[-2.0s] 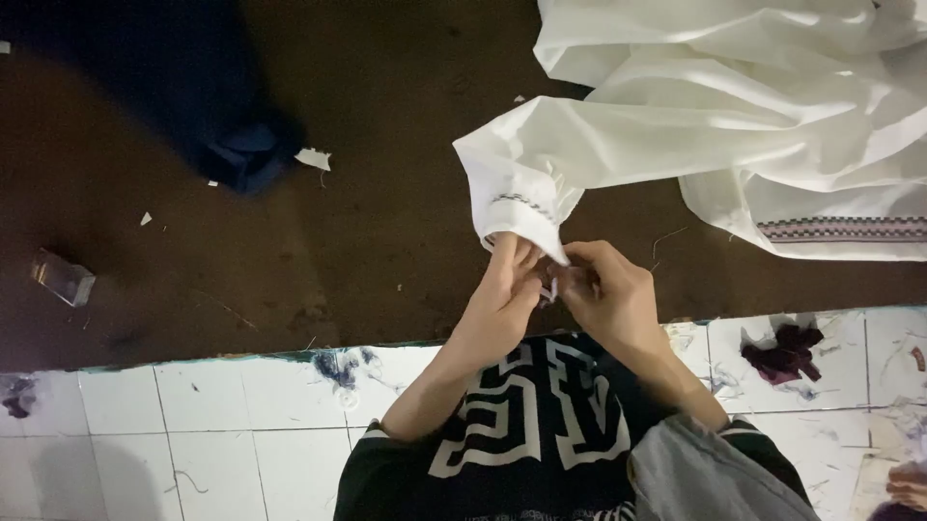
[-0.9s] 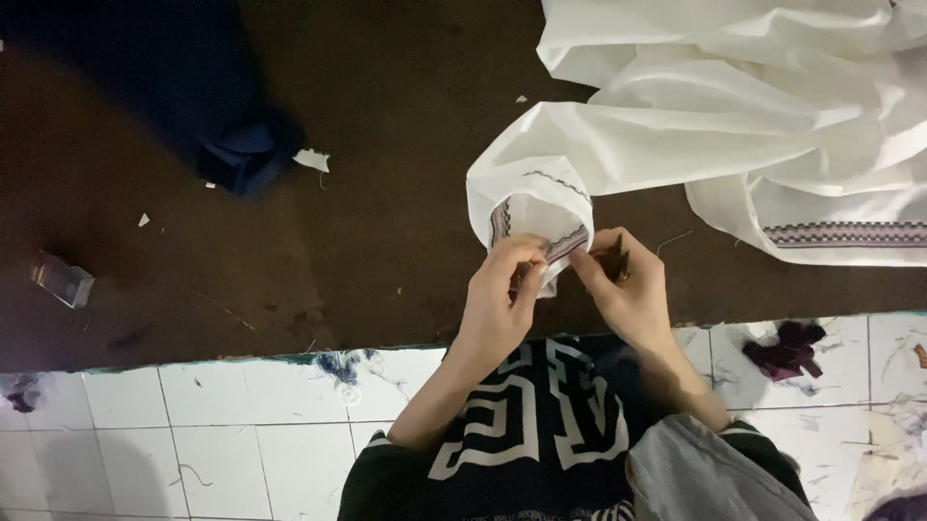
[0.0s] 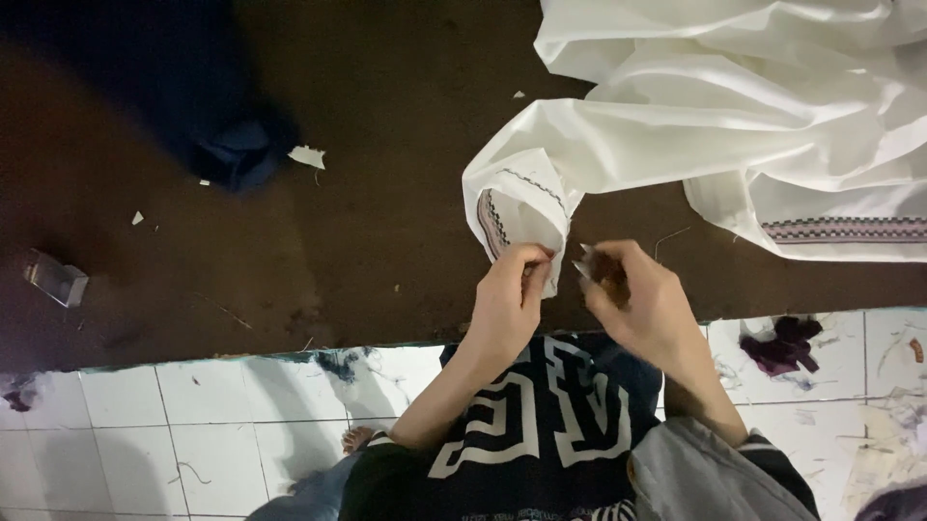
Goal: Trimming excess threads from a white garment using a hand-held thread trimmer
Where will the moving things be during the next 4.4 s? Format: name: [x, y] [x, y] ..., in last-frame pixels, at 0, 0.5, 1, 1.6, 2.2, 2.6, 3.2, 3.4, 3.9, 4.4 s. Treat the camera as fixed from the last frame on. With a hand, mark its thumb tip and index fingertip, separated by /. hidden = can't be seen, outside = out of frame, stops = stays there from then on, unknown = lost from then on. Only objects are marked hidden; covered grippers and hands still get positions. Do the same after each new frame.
yellow-handled thread trimmer: [603, 278] [617, 259] [619, 264] [597, 297] [600, 290] [610, 296] [620, 262] [622, 257] [624, 260] [625, 274]
left hand: [545, 263]/[549, 263] [563, 280]/[545, 250] [563, 269]/[553, 269] [552, 257]/[553, 252] [558, 270]/[549, 239] [559, 269]/[548, 234] [552, 256]/[545, 223] [573, 268]/[567, 244] [549, 258]/[554, 262] [544, 269]/[550, 255]
right hand: [583, 287]/[593, 256] [575, 252]/[571, 254] [577, 259]/[573, 260] [594, 318]/[601, 292] [598, 306]/[603, 290] [602, 306]/[610, 290] [588, 252]/[582, 266] [589, 244]/[580, 256] [591, 243]/[584, 258] [591, 252]/[580, 273]

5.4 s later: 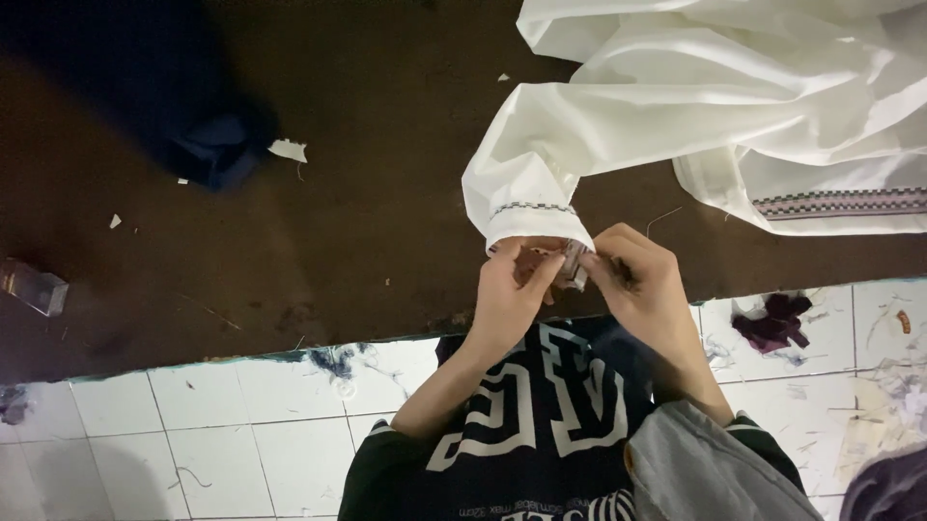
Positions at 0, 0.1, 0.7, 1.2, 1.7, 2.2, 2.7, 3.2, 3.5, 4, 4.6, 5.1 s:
yellow-handled thread trimmer: [618, 269] [619, 271] [594, 282] [589, 272] [613, 274] [645, 242] [648, 256] [593, 286] [618, 289] [641, 255] [637, 244] [640, 245]
left hand: [558, 257]/[556, 247] [557, 258]/[555, 252] [546, 245]/[554, 222] [550, 255]/[553, 237] [541, 256]/[550, 239] [538, 266]/[547, 268] [540, 259]/[543, 266] [556, 265]/[558, 267] [546, 264]/[550, 267] [536, 259]/[541, 259] [551, 275]/[553, 276] [578, 281]/[578, 272]
right hand: [588, 252]/[583, 268] [586, 256]/[584, 270] [593, 297]/[600, 282] [587, 279]/[594, 273] [587, 283]/[609, 259] [604, 232]/[604, 233] [604, 263]/[646, 241] [586, 300]/[599, 290] [598, 301]/[608, 272] [596, 233]/[591, 251] [607, 227]/[605, 249] [608, 233]/[601, 252]

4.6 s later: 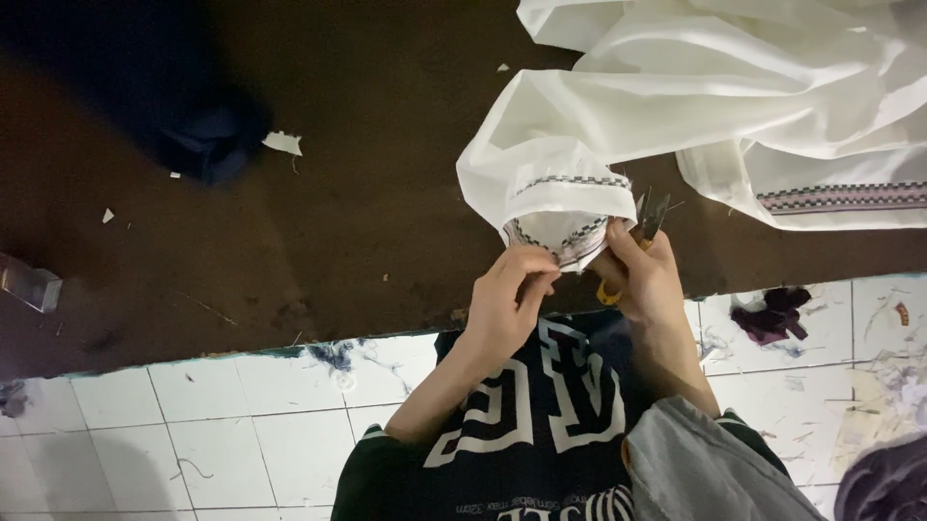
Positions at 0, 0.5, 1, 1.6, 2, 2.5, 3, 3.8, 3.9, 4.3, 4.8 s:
white garment with patterned trim: [698, 98] [695, 101] [698, 103] [707, 101] [711, 102] [716, 102] [716, 103] [705, 104] [704, 104] [699, 108] [683, 113]
yellow-handled thread trimmer: [642, 239] [645, 241] [632, 248] [587, 315] [589, 319] [595, 332] [582, 318] [597, 278] [589, 276] [595, 277] [634, 255]
left hand: [554, 271]/[557, 272] [582, 278]/[582, 269] [558, 275]/[560, 270] [522, 267]/[526, 280] [537, 276]/[537, 270] [531, 269]/[531, 266] [536, 273]/[543, 281] [541, 289]/[543, 288] [515, 290]/[517, 290] [467, 315]/[477, 322] [258, 426]/[227, 433]
right hand: [611, 222]/[608, 244] [613, 229]/[605, 247] [594, 253]/[597, 251] [573, 306]/[563, 333] [575, 306]/[577, 343] [586, 329]/[583, 351] [568, 309]/[563, 344] [579, 262]/[580, 265] [570, 265]/[574, 274] [557, 267]/[564, 278] [602, 238]/[594, 239]

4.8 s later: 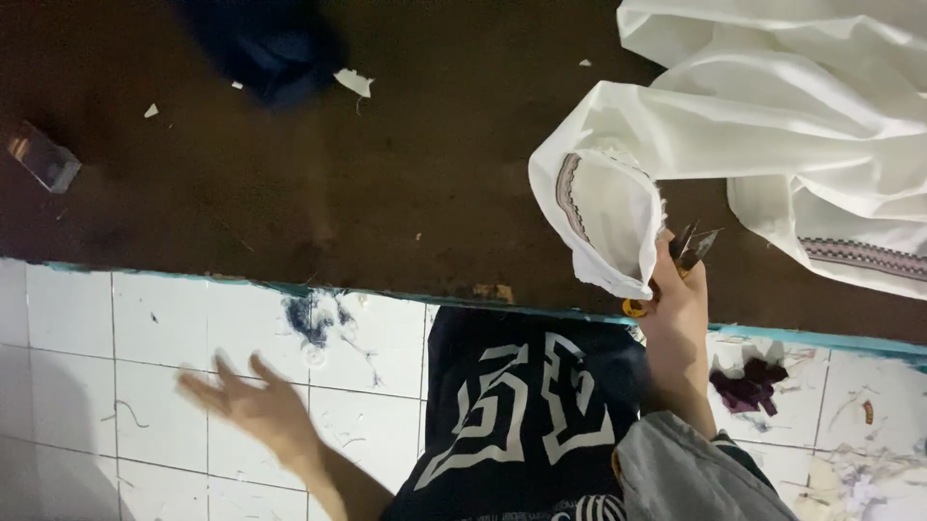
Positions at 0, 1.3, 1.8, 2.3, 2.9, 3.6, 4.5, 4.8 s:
white garment with patterned trim: [765, 130] [768, 125] [774, 127] [797, 124] stops
yellow-handled thread trimmer: [681, 260] [671, 248] [652, 253] [655, 278] [626, 286] [661, 269] [744, 294] [638, 332]
left hand: [250, 356]/[217, 355] [289, 301]/[265, 306] [489, 321]/[511, 312] [518, 261]/[531, 245] [542, 259]/[525, 245] [557, 252]/[572, 262] [564, 269]/[580, 267] [569, 273]/[591, 269]
right hand: [655, 236]/[641, 240] [639, 226]/[637, 265] [614, 245]/[616, 267] [625, 271]/[601, 269] [589, 276]/[600, 248] [635, 244]/[638, 226] [720, 269]/[718, 259] [602, 324]/[618, 298]

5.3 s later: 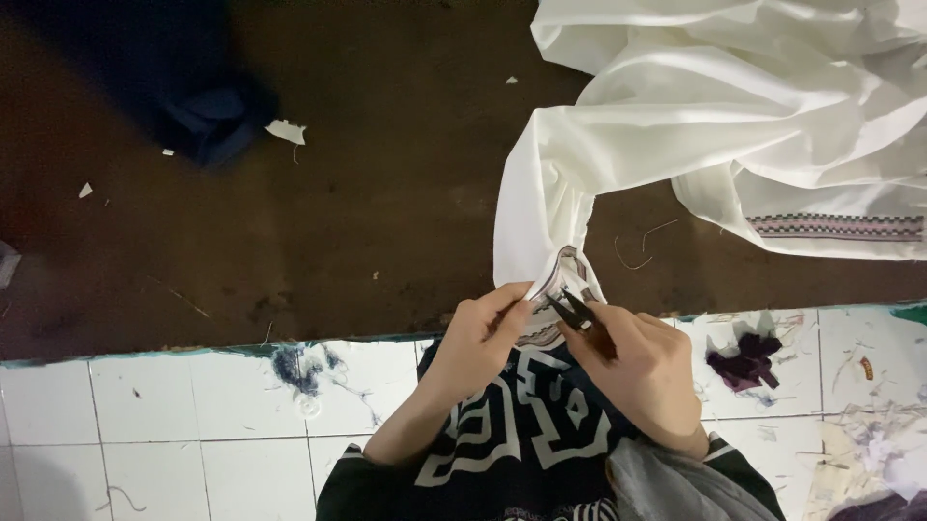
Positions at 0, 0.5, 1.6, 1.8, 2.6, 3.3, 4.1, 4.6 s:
yellow-handled thread trimmer: [582, 320] [584, 319] [601, 311] [584, 315] [588, 320] [601, 324] [583, 318] [578, 317]
left hand: [529, 304]/[551, 290] [533, 307]/[555, 301] [539, 311]/[549, 279] [544, 309]/[548, 282] [521, 297]/[532, 298] [533, 301]/[543, 295] [532, 305]/[542, 295] [545, 318]/[548, 292]
right hand: [565, 324]/[588, 314] [561, 330]/[580, 301] [579, 312]/[570, 281] [573, 298]/[557, 279] [563, 326]/[578, 294] [571, 329]/[585, 302] [554, 324]/[572, 299] [549, 333]/[567, 299]

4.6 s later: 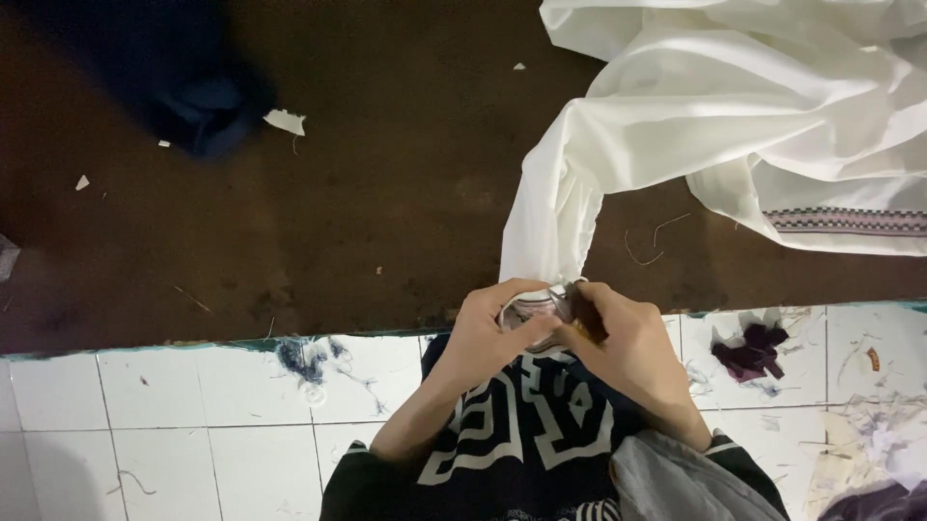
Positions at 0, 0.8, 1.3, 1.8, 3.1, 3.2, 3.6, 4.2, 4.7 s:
yellow-handled thread trimmer: [587, 314] [593, 319] [612, 310] [630, 357] [585, 345] [586, 348] [643, 326] [622, 339] [644, 302]
left hand: [553, 317]/[556, 289] [541, 305]/[552, 296] [556, 314]/[559, 307] [526, 297]/[526, 309] [538, 312]/[547, 328] [539, 314]/[546, 333] [542, 316]/[555, 313] [533, 308]/[552, 310] [512, 309]/[539, 291]
right hand: [556, 330]/[575, 296] [565, 308]/[572, 288] [577, 316]/[568, 334] [592, 353]/[585, 332] [565, 361]/[581, 337] [567, 354]/[583, 345] [607, 318]/[607, 296] [583, 335]/[581, 343] [590, 298]/[600, 261]

